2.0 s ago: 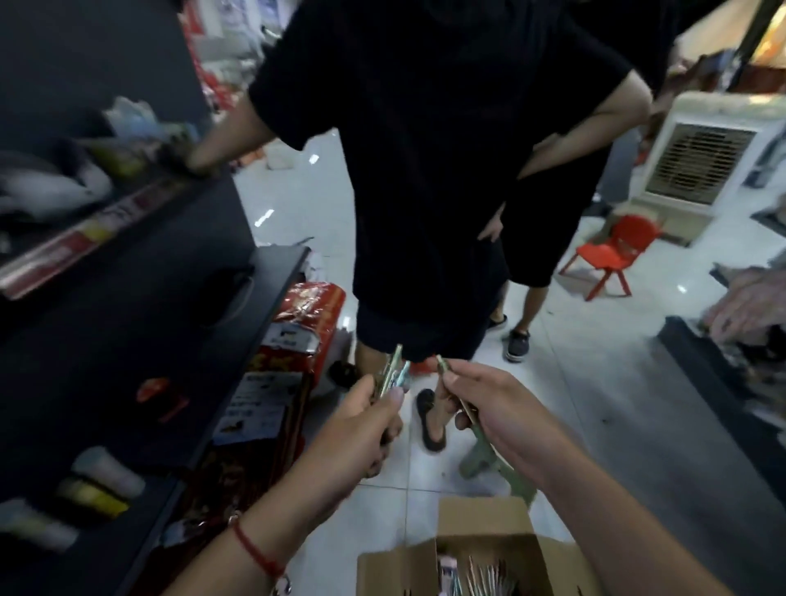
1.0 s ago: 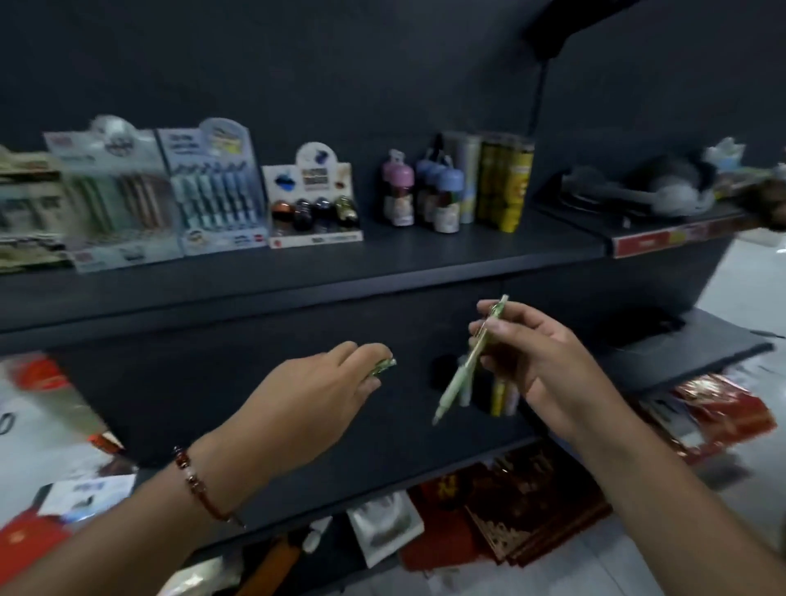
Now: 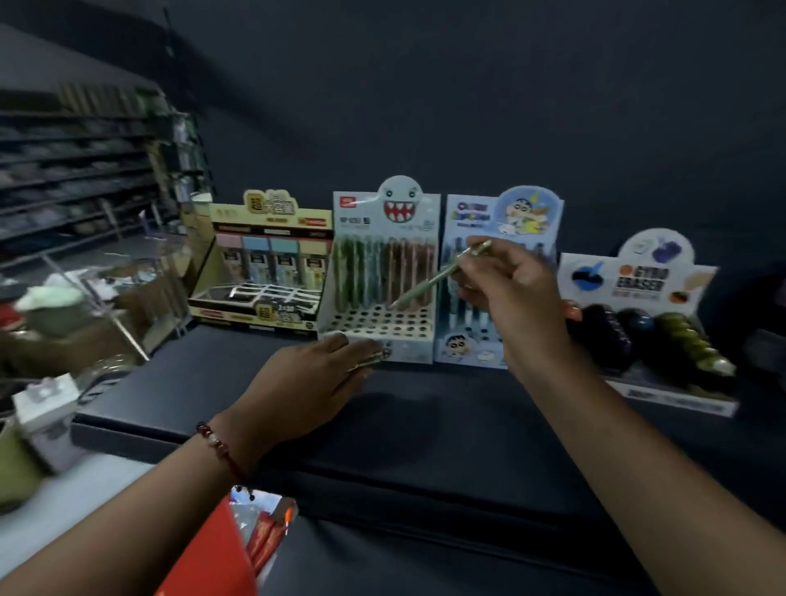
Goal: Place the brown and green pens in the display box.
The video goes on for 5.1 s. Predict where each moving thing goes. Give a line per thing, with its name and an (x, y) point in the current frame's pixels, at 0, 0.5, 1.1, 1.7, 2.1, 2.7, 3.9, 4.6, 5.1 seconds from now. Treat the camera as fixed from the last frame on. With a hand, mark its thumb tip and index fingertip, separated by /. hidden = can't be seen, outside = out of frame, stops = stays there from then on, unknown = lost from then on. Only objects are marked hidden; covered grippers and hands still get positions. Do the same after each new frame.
green pen: (438, 276) (357, 274) (346, 279) (336, 273) (336, 273) (336, 273) hidden hidden hidden
pale blue-green pen: hidden hidden (321, 363) (312, 354) (327, 347) (395, 330) (367, 271) (368, 272) (347, 269)
green pen: (368, 360) (320, 348) (320, 358) (310, 347) (316, 344) (329, 330) (325, 350) (321, 347) (318, 342)
left hand: (370, 368)/(381, 343) (320, 356)/(336, 334) (323, 369)/(345, 348) (326, 367)/(327, 340) (322, 367)/(330, 340) (305, 348)/(323, 324) (317, 355)/(339, 340) (316, 353)/(335, 341) (311, 346)/(330, 336)
right hand: (465, 254)/(465, 248) (364, 253)/(367, 242) (345, 265)/(362, 246) (332, 339)/(330, 335) (350, 339)/(344, 335) (439, 307)/(426, 303) (379, 248)/(377, 233) (376, 252)/(383, 241) (365, 265)/(374, 250)

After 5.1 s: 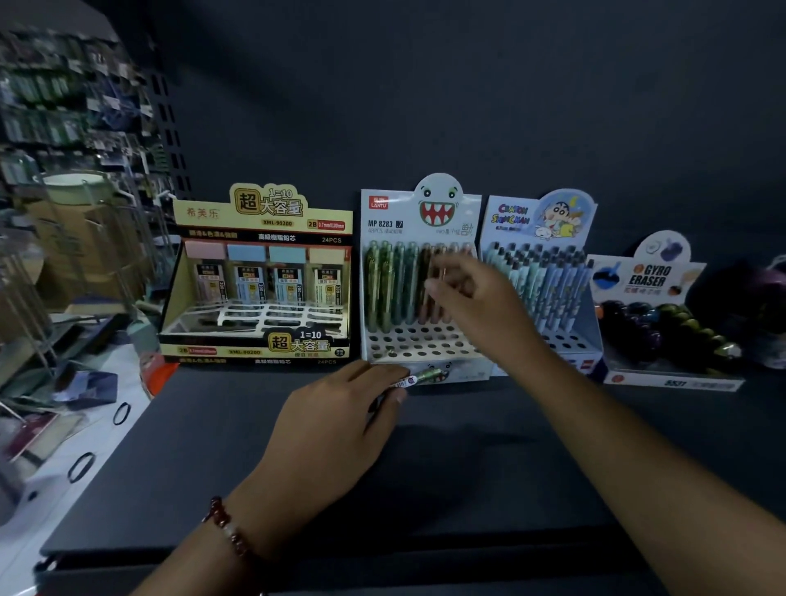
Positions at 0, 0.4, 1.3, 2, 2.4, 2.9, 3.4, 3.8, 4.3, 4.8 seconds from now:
green pen: (411, 380) (410, 381) (464, 276) (385, 289) (380, 299) (388, 295) hidden hidden hidden hidden
left hand: (401, 386)/(410, 368) (404, 388)/(409, 364) (414, 419)/(414, 372) (414, 423)/(417, 367) (412, 424)/(417, 367) (413, 423)/(416, 384) outside unknown
right hand: (431, 279)/(430, 259) (429, 375)/(421, 369) (502, 239)/(492, 226) (394, 259)/(384, 244) (379, 275)/(384, 266) (417, 318)/(408, 301) outside unknown

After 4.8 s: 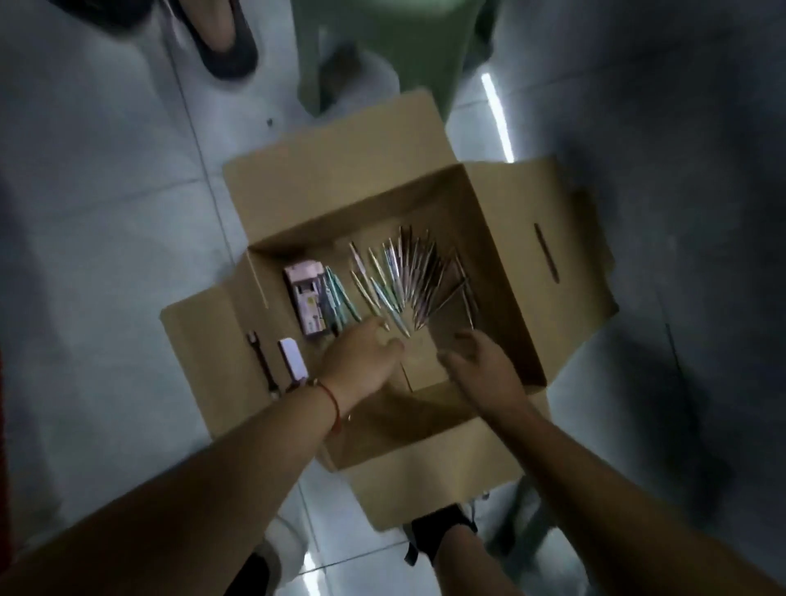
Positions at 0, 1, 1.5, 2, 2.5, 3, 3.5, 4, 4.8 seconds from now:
left hand: (401, 337)/(393, 324) (379, 305)/(385, 307) unknown
right hand: (438, 352)/(451, 334) (442, 341)/(447, 364) unknown

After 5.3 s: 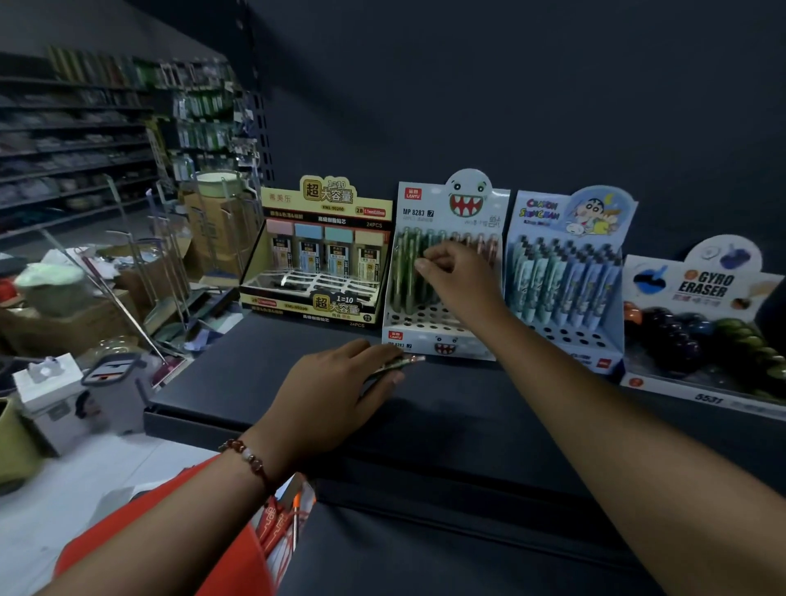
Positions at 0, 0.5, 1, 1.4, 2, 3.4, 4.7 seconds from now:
pinkish-brown pen: (402, 362) (413, 368) (432, 348) (513, 292) (502, 266) (494, 273) hidden
green pen: (387, 367) (396, 371) (398, 368) (425, 351) (441, 351) (439, 352) (410, 276)
left hand: (400, 371)/(404, 347) (401, 374)/(400, 355) (401, 371)/(399, 348) (422, 350)/(425, 330) (436, 357)/(438, 339) (439, 361)/(440, 340) (387, 397)/(388, 365)
right hand: (419, 261)/(423, 258) (413, 377)/(403, 358) (447, 341)/(439, 331) (554, 268)/(549, 252) (510, 240)/(512, 231) (473, 332)/(469, 315) (416, 242)/(417, 228)

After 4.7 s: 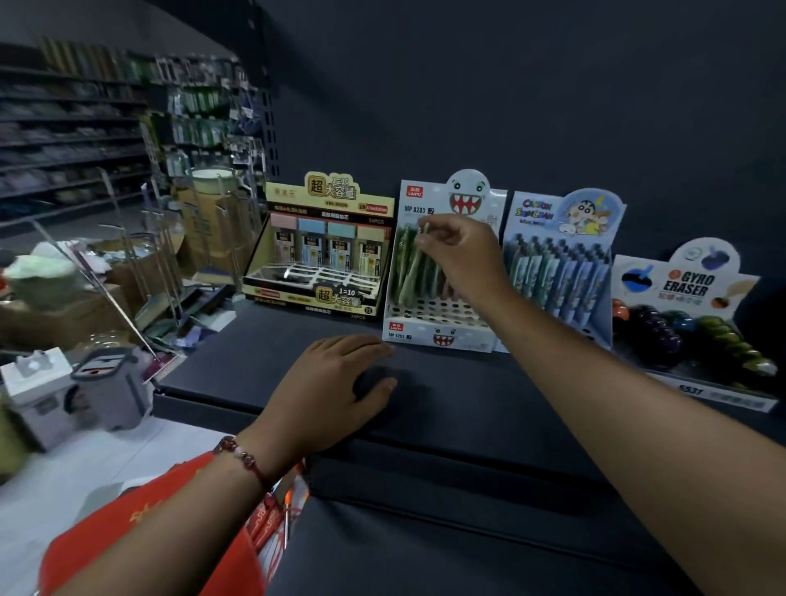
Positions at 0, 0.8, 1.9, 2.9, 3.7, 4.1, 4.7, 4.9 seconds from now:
green pen: (414, 265) (398, 277) (425, 293) hidden hidden hidden hidden hidden
left hand: (389, 380)/(390, 352) (389, 381)/(387, 353) (466, 480)/(469, 444) unknown
right hand: (419, 235)/(419, 222) (400, 257)/(405, 242) (572, 488)/(551, 440) unknown

